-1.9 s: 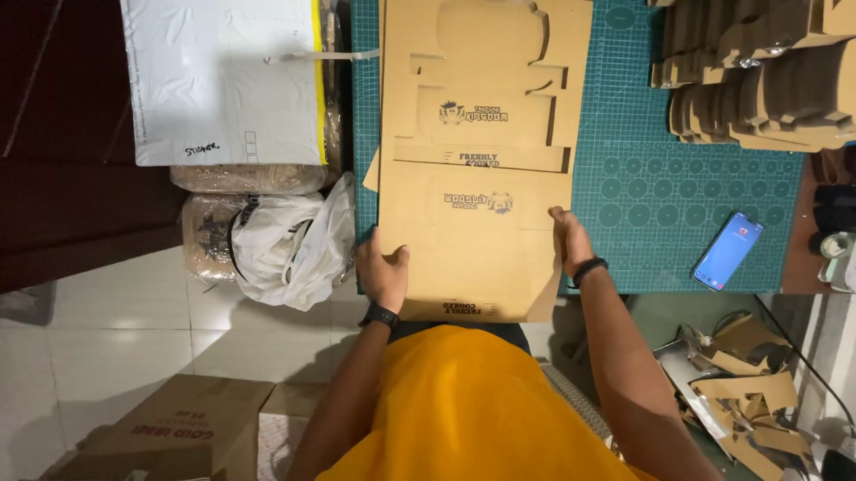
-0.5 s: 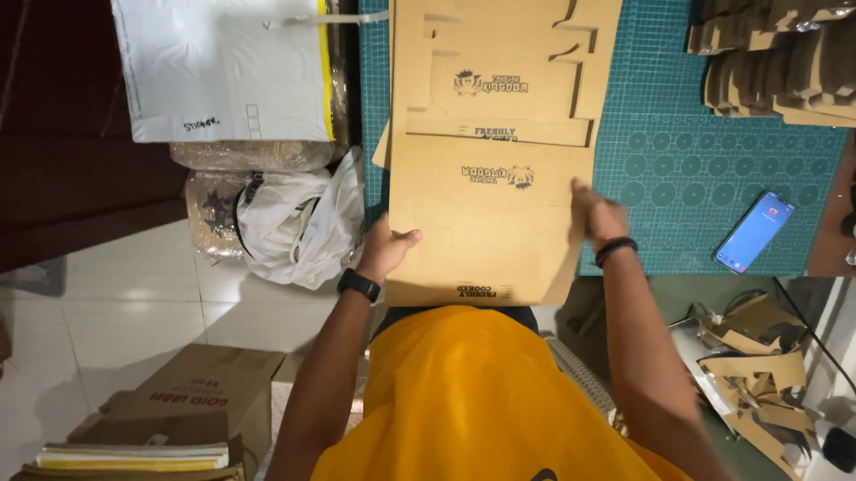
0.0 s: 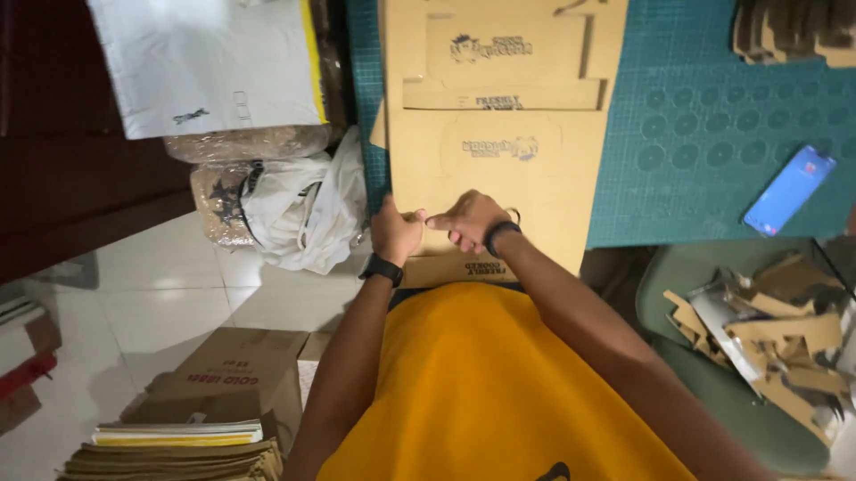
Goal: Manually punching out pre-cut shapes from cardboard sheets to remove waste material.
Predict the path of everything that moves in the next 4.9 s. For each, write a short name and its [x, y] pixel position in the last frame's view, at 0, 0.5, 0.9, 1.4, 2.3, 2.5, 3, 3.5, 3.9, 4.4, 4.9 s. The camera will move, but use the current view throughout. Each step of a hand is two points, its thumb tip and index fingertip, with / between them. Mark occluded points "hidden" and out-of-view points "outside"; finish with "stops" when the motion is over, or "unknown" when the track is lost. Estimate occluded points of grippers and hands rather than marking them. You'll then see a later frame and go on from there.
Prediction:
stack of printed die-cut cardboard sheets: [498, 112] [500, 116] [496, 117] [495, 119] [494, 119] [497, 120] [492, 120] [495, 121] [494, 138] [492, 159] [485, 151]
left hand: [424, 212]/[403, 207] [429, 220]/[406, 212] [427, 212]/[402, 215] [410, 212]/[406, 229] [430, 265]/[405, 247] [426, 263]/[404, 246] [422, 266]/[398, 255] [441, 276]/[420, 264] [420, 288]/[421, 279] [434, 292]/[460, 300] [440, 274]/[400, 267]
right hand: [429, 226]/[443, 226] [435, 220]/[451, 228] [441, 230]/[451, 230] [458, 271]/[471, 259] [430, 269]/[461, 263] [429, 266]/[463, 264] [433, 266]/[458, 263] [455, 254]/[462, 251] [442, 257]/[453, 257] [481, 284]/[493, 271] [598, 256]/[595, 274]

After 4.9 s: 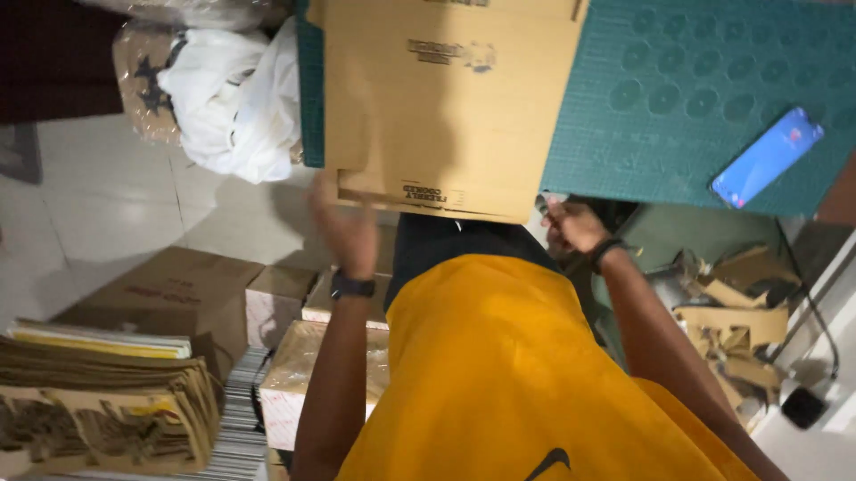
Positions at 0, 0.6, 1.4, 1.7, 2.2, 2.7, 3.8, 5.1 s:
stack of printed die-cut cardboard sheets: [444, 64] [456, 44] [461, 21] [461, 19] [464, 26] [457, 24] [461, 2] outside
left hand: [368, 193]/[322, 175] [511, 221]/[538, 136] [503, 214]/[532, 136] [507, 210]/[529, 113] [504, 211]/[522, 108] [500, 152]/[510, 109] [365, 47]/[339, 46] [385, 78]/[353, 94]
right hand: [549, 204]/[543, 224] [533, 210]/[504, 242] [528, 226]/[510, 234] [531, 191]/[540, 192] [548, 174]/[537, 191] [482, 175]/[501, 179] [541, 176]/[569, 174] [410, 64]/[403, 85]

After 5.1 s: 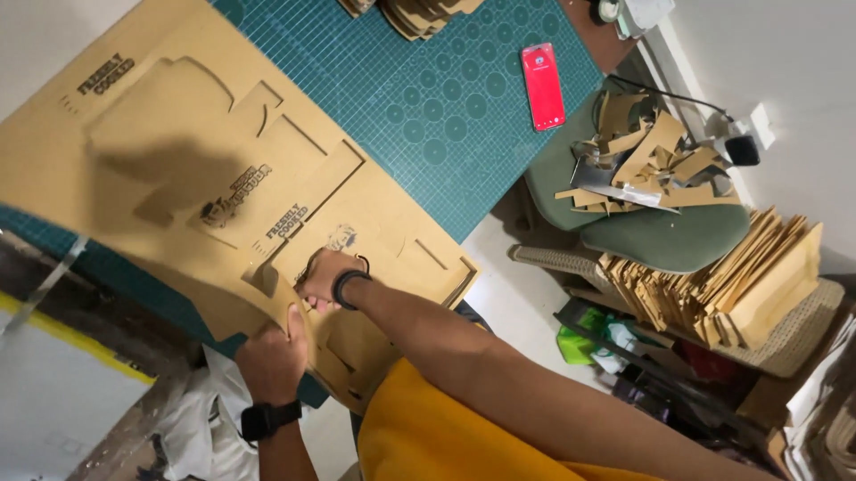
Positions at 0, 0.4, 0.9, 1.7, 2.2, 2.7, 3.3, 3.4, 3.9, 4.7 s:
stack of printed die-cut cardboard sheets: [274, 224] [280, 235] [292, 226] [293, 231] [292, 227] [288, 229] [292, 224] [291, 223] stops
left hand: [293, 310]/[286, 341] [277, 324]/[270, 322] [306, 304]/[299, 333] [292, 343]/[262, 338] [291, 345]/[279, 347] [288, 346]/[279, 351] [289, 347]/[271, 350] [296, 348]/[271, 350] [299, 339]/[298, 343] [303, 335]/[287, 329]
right hand: [300, 295]/[311, 311] [315, 288]/[320, 285] [305, 278]/[317, 282] [310, 345]/[338, 346] [299, 341]/[327, 343] [298, 335]/[322, 342] [298, 339]/[332, 341] [296, 340]/[333, 340] [300, 327]/[328, 315] [309, 339]/[321, 335]

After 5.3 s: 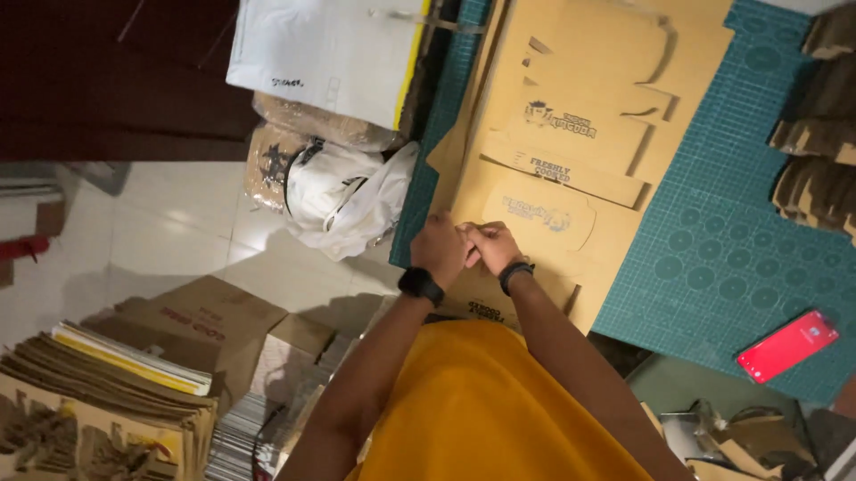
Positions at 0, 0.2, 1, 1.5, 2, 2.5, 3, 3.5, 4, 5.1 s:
stack of printed die-cut cardboard sheets: [548, 171] [547, 174] [549, 180] [547, 178] [547, 178] [537, 177] [581, 171] [558, 172] [553, 172] [564, 171]
left hand: [455, 232]/[448, 224] [446, 222]/[433, 215] [463, 247]/[455, 238] [454, 231]/[431, 217] [455, 239]/[436, 219] [454, 245]/[435, 224] [581, 259]/[553, 214] [475, 231]/[453, 215] [472, 235]/[453, 190] [602, 276]/[565, 199]
right hand: [461, 230]/[461, 250] [455, 226]/[461, 247] [475, 229]/[468, 236] [472, 264]/[485, 268] [495, 263]/[490, 270] [488, 264]/[490, 269] [485, 261]/[499, 251] [487, 269]/[494, 287] [585, 293]/[591, 295] [581, 269]/[581, 270]

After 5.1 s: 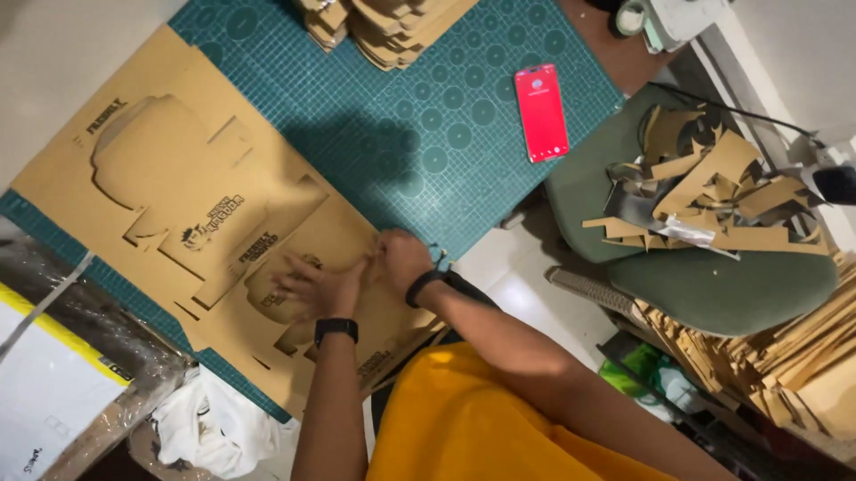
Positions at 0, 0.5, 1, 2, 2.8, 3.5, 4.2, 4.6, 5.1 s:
left hand: [372, 255]/[278, 255] [375, 248]/[278, 252] [375, 253]/[282, 251] [392, 292]/[304, 240] [371, 278]/[303, 238] [386, 280]/[308, 244] [372, 286]/[303, 240] stops
right hand: [378, 252]/[381, 250] [380, 255]/[390, 240] [375, 263]/[382, 251] [387, 270]/[399, 259] [374, 263]/[376, 278] [369, 243]/[377, 269] [384, 234]/[392, 278] [376, 240]/[384, 274] [366, 257]/[396, 247]

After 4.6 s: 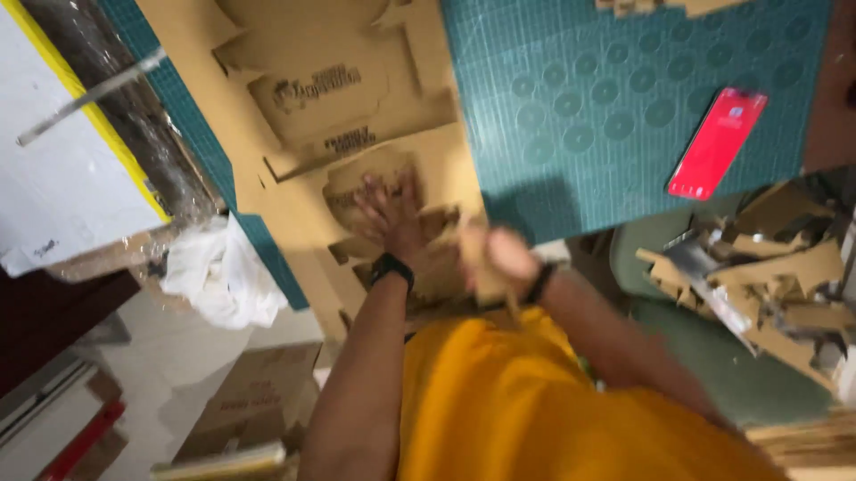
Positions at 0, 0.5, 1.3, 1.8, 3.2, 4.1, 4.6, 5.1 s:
left hand: [450, 243]/[402, 167] [448, 247]/[404, 168] [447, 221]/[367, 165] [451, 215]/[370, 163] [466, 217]/[365, 156] [469, 214]/[370, 155] [457, 203]/[372, 156] [455, 195]/[372, 152]
right hand: [476, 205]/[465, 240] [460, 219]/[483, 214] [457, 188]/[469, 185] [450, 190]/[473, 186] [451, 207]/[469, 186] [444, 204]/[469, 190] [437, 197]/[461, 197] [453, 198]/[470, 204]

